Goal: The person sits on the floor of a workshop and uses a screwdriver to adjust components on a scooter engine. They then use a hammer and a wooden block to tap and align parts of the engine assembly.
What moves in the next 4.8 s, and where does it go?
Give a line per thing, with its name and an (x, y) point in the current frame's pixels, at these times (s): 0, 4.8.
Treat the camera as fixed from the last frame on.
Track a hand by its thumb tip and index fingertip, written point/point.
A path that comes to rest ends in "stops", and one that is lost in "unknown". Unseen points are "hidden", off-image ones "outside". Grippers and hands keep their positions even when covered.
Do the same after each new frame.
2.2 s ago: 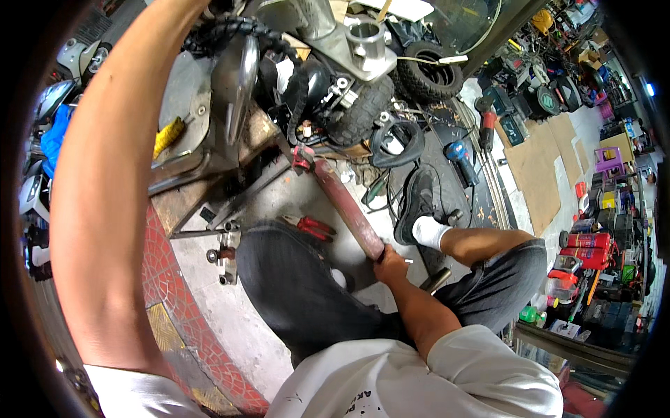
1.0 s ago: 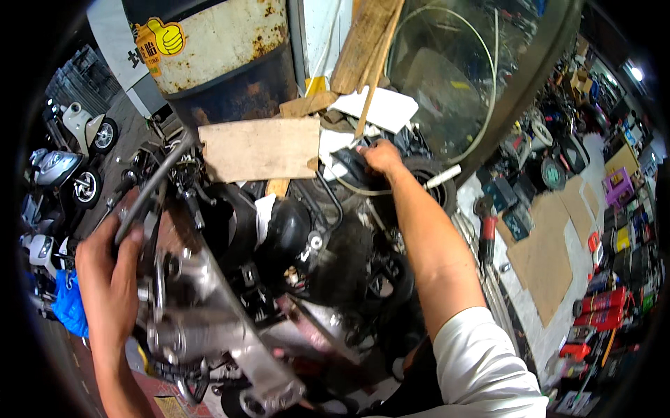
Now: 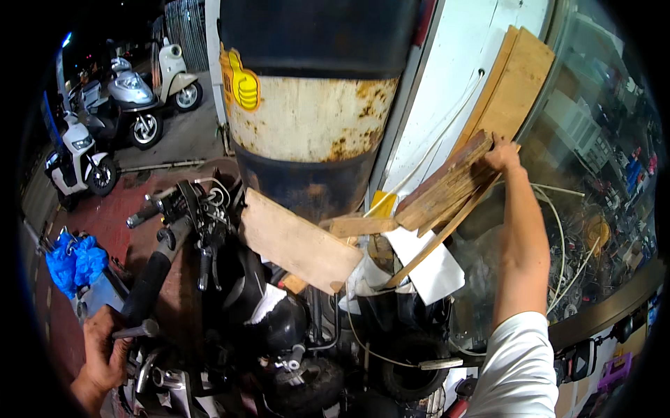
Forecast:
thick wooden block with red and orange edges: (445, 183) outside
left hand: (131, 336)/(123, 338) (148, 264)/(146, 241)
right hand: (484, 157)/(496, 131) outside

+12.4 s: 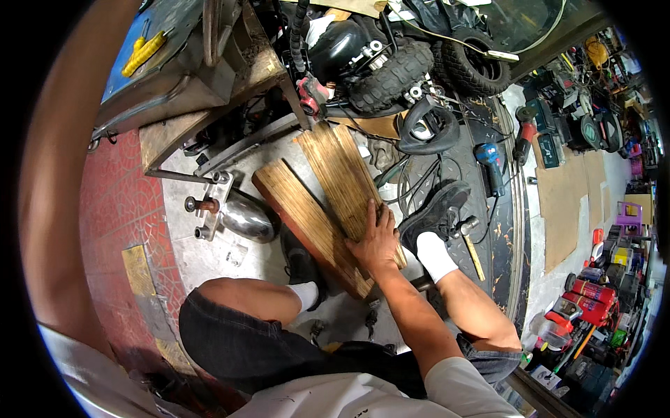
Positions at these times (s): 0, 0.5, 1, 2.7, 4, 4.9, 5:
worn wooden plank: (348, 190) (349, 194) (356, 202) (357, 178) (346, 159) stops
thick wooden block with red and orange edges: (312, 228) (312, 228) (312, 228) (312, 228) (312, 222) (380, 164) (402, 147)
right hand: (351, 241)/(376, 200) (360, 241)/(394, 210) (371, 232)/(390, 206) (371, 199)/(383, 191) (312, 252)/(335, 225) (372, 150)/(416, 135) (388, 140)/(435, 124)

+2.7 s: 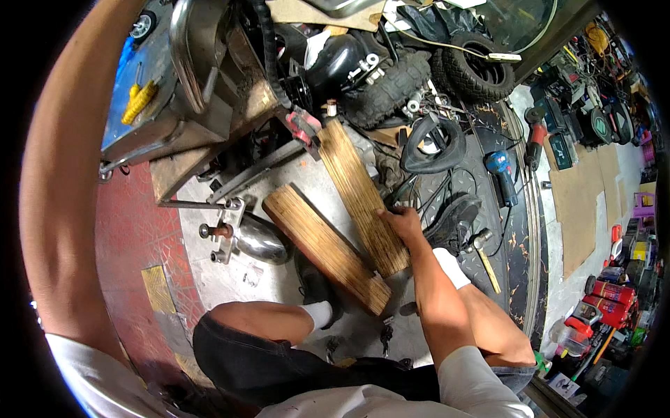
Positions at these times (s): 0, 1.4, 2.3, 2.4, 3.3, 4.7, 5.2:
worn wooden plank: (361, 199) (343, 186) stops
thick wooden block with red and orange edges: (327, 249) (323, 244) (380, 184) (400, 165) (350, 96) (322, 87) (328, 53)
scooter steering assembly with silver fork clamp: hidden hidden outside outside outside outside (291, 17)
right hand: (379, 217)/(392, 207) (322, 275)/(343, 246) (367, 175)/(411, 154) (382, 163)/(429, 140) (328, 124)/(384, 72) (329, 29)/(339, 10) (302, 21)/(315, 5)

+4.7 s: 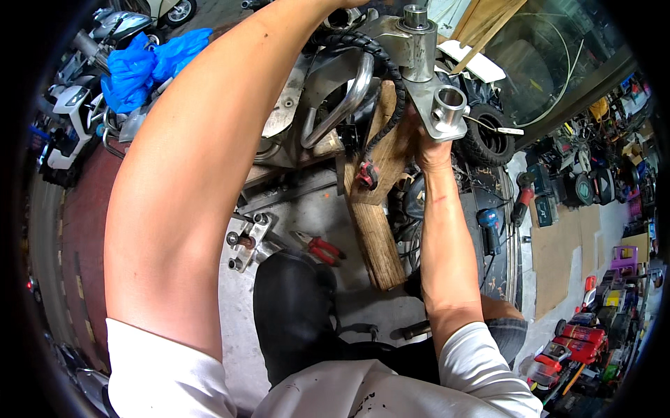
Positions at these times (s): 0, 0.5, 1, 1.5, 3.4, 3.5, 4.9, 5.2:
thick wooden block with red and orange edges: (385, 146) (405, 123) (393, 134) (371, 145) (386, 138) stops
scooter steering assembly with silver fork clamp: (424, 73) (373, 82) (322, 62) hidden (406, 65) stops
red brake caliper on a cable: (367, 175) (367, 175) (367, 175) (367, 175) (438, 204) (442, 205) (353, 181) (361, 172)
right hand: (409, 109)/(417, 93) (397, 99)/(402, 83) (382, 104)/(400, 85) (378, 108)/(388, 87) (474, 176)/(456, 177) (493, 170)/(471, 172) (386, 292)/(396, 284) (387, 292)/(392, 285)

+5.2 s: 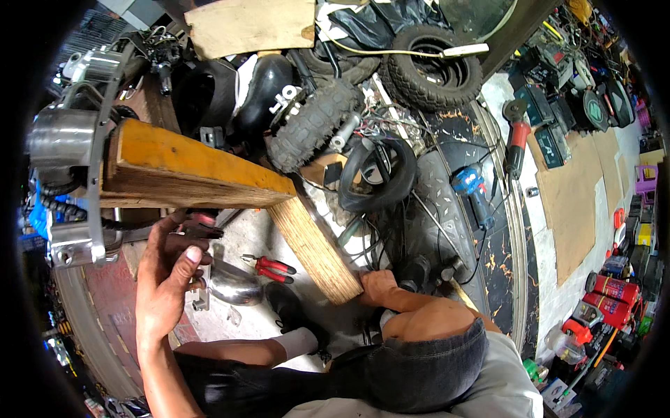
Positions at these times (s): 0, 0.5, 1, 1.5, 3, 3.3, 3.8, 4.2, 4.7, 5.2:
thin pale wooden slat: hidden outside outside outside outside outside outside (252, 96) (318, 266) (317, 242)
scooter steering assembly with silver fork clamp: (79, 157) (79, 157) (79, 157) (79, 157) (79, 157) (79, 157) (89, 143) (110, 124) (85, 143) (70, 169)
red brake caliper on a cable: (199, 225) (186, 221) (200, 218) (182, 191) hidden hidden hidden hidden hidden hidden
small metal socket: hidden (464, 225) (498, 241) hidden hidden hidden hidden hidden hidden hidden
left hand: (197, 245)/(188, 212) (190, 241)/(179, 211) (212, 245)/(204, 225) (190, 199)/(170, 191) (183, 219)/(178, 211) (180, 216)/(180, 210) (177, 209)/(185, 199) (194, 161)/(207, 156) (168, 140)/(192, 121) (165, 164)/(169, 134)
right hand: (360, 294)/(367, 283) (465, 239)/(481, 230) (503, 251)/(512, 251) (554, 162)/(559, 164) outside outside unknown

